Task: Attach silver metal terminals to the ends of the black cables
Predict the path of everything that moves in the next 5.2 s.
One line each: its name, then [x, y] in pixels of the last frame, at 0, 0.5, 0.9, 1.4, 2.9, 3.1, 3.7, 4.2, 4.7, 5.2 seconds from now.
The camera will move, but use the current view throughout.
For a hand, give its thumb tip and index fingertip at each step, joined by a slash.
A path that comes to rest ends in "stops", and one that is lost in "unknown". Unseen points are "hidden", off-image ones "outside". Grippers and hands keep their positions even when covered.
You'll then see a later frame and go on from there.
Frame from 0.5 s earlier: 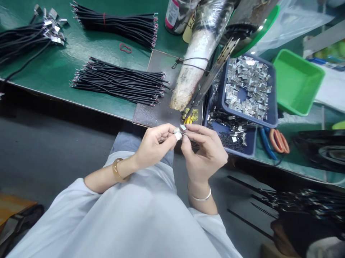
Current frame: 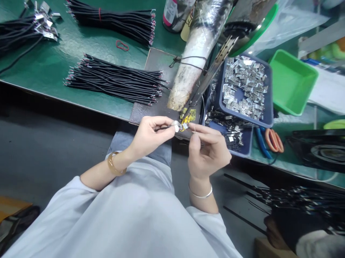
black cable with silver end: [164, 128] [166, 122] [166, 121] [166, 123] [169, 121] [170, 121] [168, 124] [169, 122] [171, 133] [162, 130]
silver metal terminal: [185, 126] [187, 120] [188, 118] [184, 123] [186, 121] [187, 121] [185, 124] [187, 121] [188, 134] [184, 131]
thin solder wire: [204, 111] [206, 107] [203, 108] [204, 110] hidden hidden hidden hidden [204, 110] [216, 109]
left hand: [183, 130]/[178, 133] [180, 122]/[178, 129] [182, 120]/[179, 128] [179, 124]/[178, 131] [178, 121]/[179, 127] [180, 121]/[180, 127] [176, 124]/[178, 131] [177, 121]/[181, 128] [178, 130]/[183, 135] [173, 130]/[174, 137]
right hand: [190, 135]/[189, 135] [184, 130]/[183, 138] [183, 128]/[182, 134] [182, 131]/[182, 136] [184, 126]/[185, 130] [186, 126]/[186, 129] [185, 130]/[186, 133] [184, 126]/[185, 128] [192, 126]/[196, 129] [214, 137]/[219, 133]

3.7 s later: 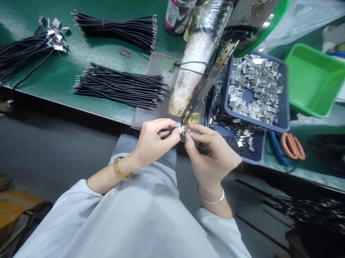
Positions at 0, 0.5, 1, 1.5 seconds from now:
black cable with silver end: [169, 129] [170, 127] [172, 138] [163, 134]
silver metal terminal: [186, 129] [188, 126] [190, 139] [186, 136]
thin solder wire: hidden hidden [206, 115] [218, 115]
left hand: [177, 130]/[179, 136] [178, 126]/[182, 133] [179, 135]/[184, 141] [174, 135]/[176, 142]
right hand: [186, 135]/[187, 139] [186, 131]/[186, 134] [194, 132]/[197, 135] [217, 143]/[221, 140]

